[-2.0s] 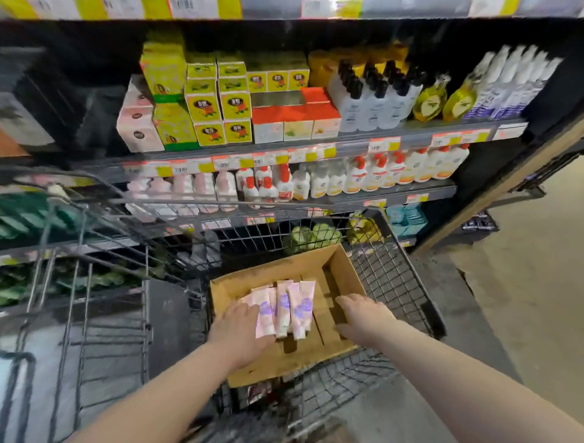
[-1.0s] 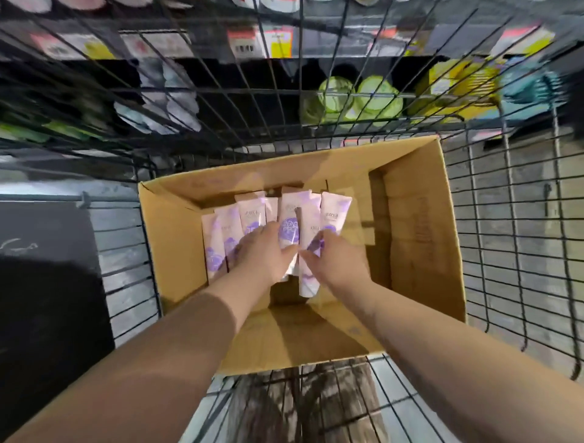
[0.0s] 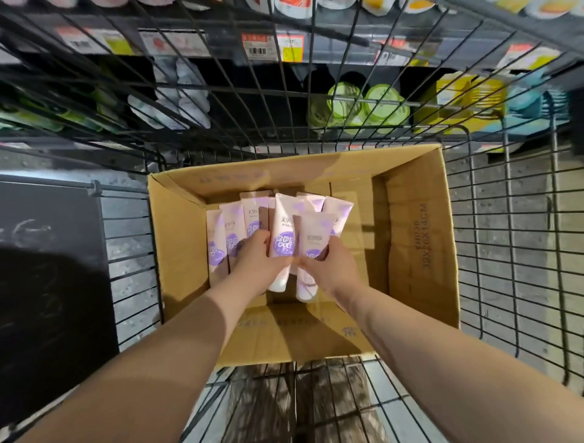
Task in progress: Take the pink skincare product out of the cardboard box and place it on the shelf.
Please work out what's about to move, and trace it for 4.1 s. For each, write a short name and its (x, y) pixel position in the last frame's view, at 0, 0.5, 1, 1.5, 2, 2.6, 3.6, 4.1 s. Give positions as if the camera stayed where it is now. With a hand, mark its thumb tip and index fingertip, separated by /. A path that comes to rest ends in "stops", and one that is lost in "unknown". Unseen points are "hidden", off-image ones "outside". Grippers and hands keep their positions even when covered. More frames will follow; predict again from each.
pink tube with purple label: (285, 241) (217, 245) hidden hidden hidden hidden hidden hidden
pink tube with purple label: (312, 255) (314, 226) hidden hidden hidden hidden hidden hidden
left hand: (291, 252)/(278, 236) (242, 265)/(210, 241) unknown
right hand: (294, 254)/(309, 242) (278, 239)/(306, 214) unknown

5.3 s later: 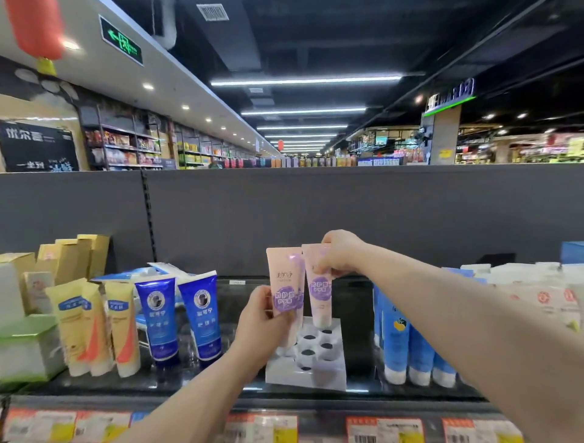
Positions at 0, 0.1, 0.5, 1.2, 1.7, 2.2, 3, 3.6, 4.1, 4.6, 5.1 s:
pink tube with purple label: (287, 298) (287, 297) (278, 295) (287, 297) (289, 299) (309, 299) (310, 303) (301, 298) (301, 298) (301, 298) hidden
pink tube with purple label: (320, 286) (319, 288) (321, 287) (328, 291) (327, 295) (325, 297) (325, 297) (325, 297) (325, 297) (325, 297) hidden
left hand: (294, 305)/(286, 291) (293, 306)/(285, 290) (286, 304)/(277, 284) (294, 305)/(283, 288) (297, 306)/(285, 287) (316, 320)/(303, 296) (312, 368)/(299, 350) (305, 337)/(293, 305) (340, 356)/(320, 292) unknown
right hand: (320, 271)/(319, 259) (318, 274)/(318, 261) (318, 274)/(318, 259) (327, 275)/(324, 258) (325, 274)/(320, 256) (299, 265)/(301, 260) (305, 272)/(300, 263) (318, 270)/(319, 252) (393, 365)/(395, 310) unknown

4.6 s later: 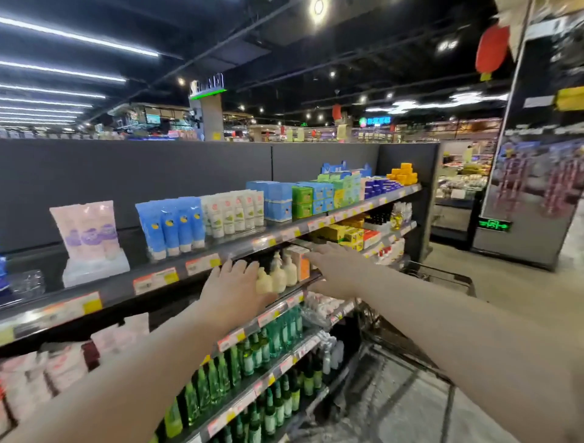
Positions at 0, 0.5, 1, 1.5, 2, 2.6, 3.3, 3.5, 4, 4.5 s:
left hand: (277, 289)/(257, 257) (511, 334)/(475, 290) outside outside outside/(551, 280) (476, 264)/(453, 260) (434, 278)/(422, 282) (433, 291)/(420, 293) (423, 319)/(412, 321) (420, 325)/(408, 324)
right hand: (306, 282)/(301, 249) (562, 346)/(555, 307) outside outside outside (501, 260)/(490, 252) (436, 270)/(425, 268) (433, 281)/(422, 280) (425, 311)/(419, 311) (420, 320)/(419, 317)

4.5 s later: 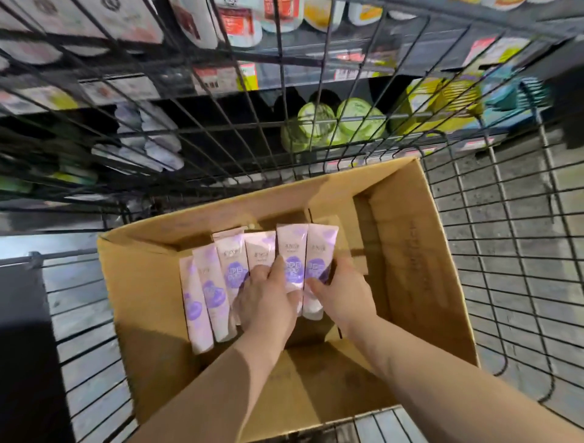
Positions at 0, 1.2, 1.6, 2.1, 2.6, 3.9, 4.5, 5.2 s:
pink tube with purple label: (293, 268) (272, 279) (130, 298) hidden hidden hidden hidden hidden
pink tube with purple label: (317, 269) (333, 272) (293, 263) hidden hidden hidden hidden hidden
left hand: (295, 282)/(276, 250) (292, 294)/(269, 280) (179, 336)/(94, 346) unknown
right hand: (306, 274)/(323, 263) (320, 278)/(329, 256) (255, 312)/(272, 230) unknown

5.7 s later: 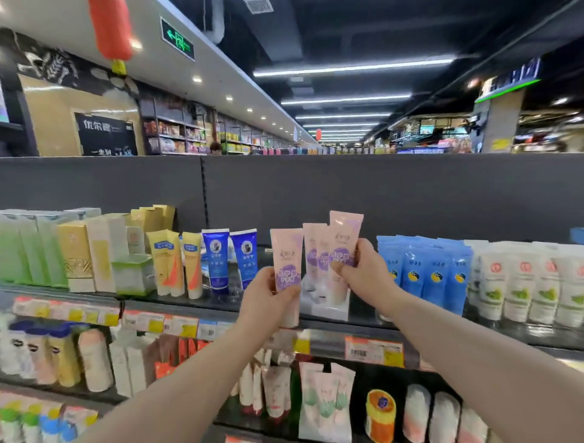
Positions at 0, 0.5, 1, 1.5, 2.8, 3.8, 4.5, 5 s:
pink tube with purple label: (287, 276) (294, 250) (295, 249) (295, 252) (307, 255) (307, 258) (307, 252) (307, 252)
left hand: (297, 283)/(289, 272) (304, 258)/(301, 246) (306, 257)/(300, 246) (305, 258)/(298, 246) (316, 302)/(306, 285) (317, 302)/(305, 285) (317, 284)/(313, 242) outside
right hand: (334, 261)/(341, 246) (340, 253)/(348, 245) (338, 266)/(341, 255) (335, 269)/(344, 259) (310, 231)/(306, 225) (315, 235)/(310, 223) (345, 277)/(354, 243) outside

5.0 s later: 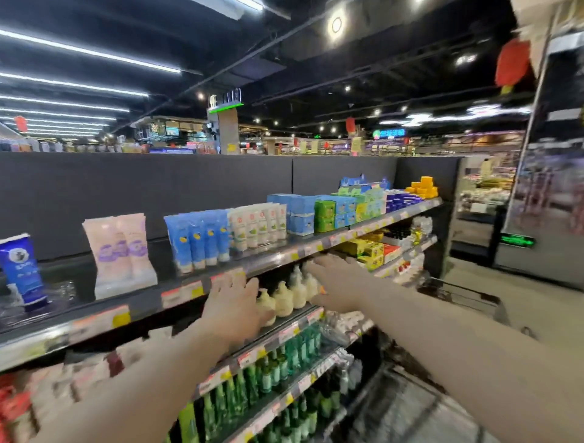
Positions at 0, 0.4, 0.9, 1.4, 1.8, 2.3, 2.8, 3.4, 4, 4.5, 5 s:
left hand: (278, 305)/(257, 277) (501, 359)/(459, 308) outside outside outside (547, 301)/(527, 292) (475, 294)/(457, 291) (452, 319)/(436, 321) (442, 349)/(428, 351) (441, 350)/(425, 346) (445, 352)/(434, 357)
right hand: (308, 295)/(301, 261) (550, 361)/(532, 310) outside outside outside (575, 293)/(559, 281) (495, 286)/(484, 280) (456, 315)/(444, 314) (442, 346)/(438, 348) (444, 349)/(441, 347) (446, 347)/(444, 345)

